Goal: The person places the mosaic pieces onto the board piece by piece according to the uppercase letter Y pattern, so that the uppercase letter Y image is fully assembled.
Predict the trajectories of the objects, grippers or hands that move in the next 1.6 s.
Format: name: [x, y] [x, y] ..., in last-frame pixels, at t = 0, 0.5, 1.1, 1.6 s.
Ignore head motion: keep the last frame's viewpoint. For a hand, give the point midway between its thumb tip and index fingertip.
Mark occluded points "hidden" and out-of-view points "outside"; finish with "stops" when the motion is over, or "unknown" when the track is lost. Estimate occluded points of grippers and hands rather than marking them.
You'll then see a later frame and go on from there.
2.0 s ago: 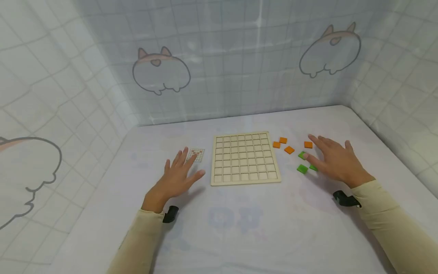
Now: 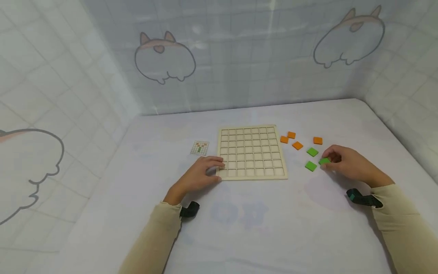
green square mosaic tile: [324, 161] [327, 150] [324, 150] [322, 151]
right hand: [317, 163] [319, 152] stops

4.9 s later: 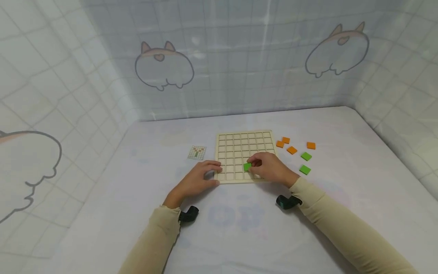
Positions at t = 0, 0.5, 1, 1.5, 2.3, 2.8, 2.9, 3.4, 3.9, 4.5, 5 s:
right hand: [242, 168] [243, 168] [243, 167] [246, 164] [287, 156] [304, 156] [306, 157] [299, 166] [301, 171] stops

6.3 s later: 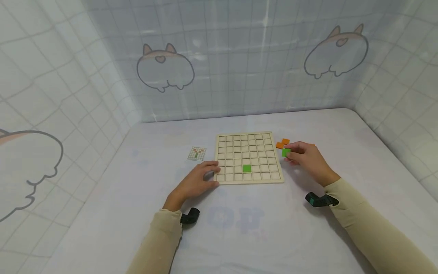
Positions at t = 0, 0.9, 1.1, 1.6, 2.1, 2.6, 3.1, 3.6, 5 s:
green square mosaic tile: [286, 152] [271, 154] [268, 153] [264, 153] [258, 152] [256, 153] [255, 154] [251, 153] [247, 160]
right hand: [281, 152] [267, 154] [264, 153] [259, 153] [254, 152] [251, 153] [250, 153] [248, 153] [243, 159]

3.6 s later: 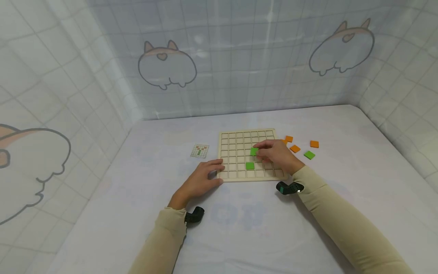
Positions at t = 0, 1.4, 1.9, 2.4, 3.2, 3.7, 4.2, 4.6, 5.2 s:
right hand: [250, 151] [246, 157] [246, 157] [246, 157] [248, 155] [265, 148] [288, 145] [303, 142] [307, 149]

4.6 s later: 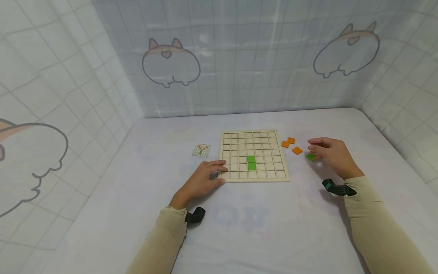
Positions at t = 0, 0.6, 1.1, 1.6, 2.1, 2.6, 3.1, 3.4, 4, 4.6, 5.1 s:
green square mosaic tile: [311, 157] [311, 157] [311, 156] [311, 157] [311, 156] [309, 153] [309, 149] [307, 149] [304, 147] [301, 147] [295, 148]
right hand: [305, 144] [309, 151] [307, 157] [306, 158] [307, 157] [305, 151] [304, 146] [302, 147] [301, 145] [298, 146] [291, 147]

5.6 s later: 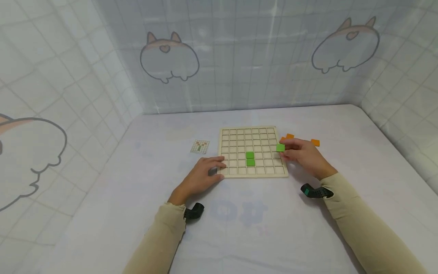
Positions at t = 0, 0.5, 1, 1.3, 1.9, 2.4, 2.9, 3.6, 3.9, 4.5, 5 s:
green square mosaic tile: [281, 148] [270, 146] [260, 142] [257, 141] [252, 142] [250, 144] [250, 146] stops
right hand: [277, 148] [267, 145] [256, 141] [253, 140] [247, 142] [246, 143] stops

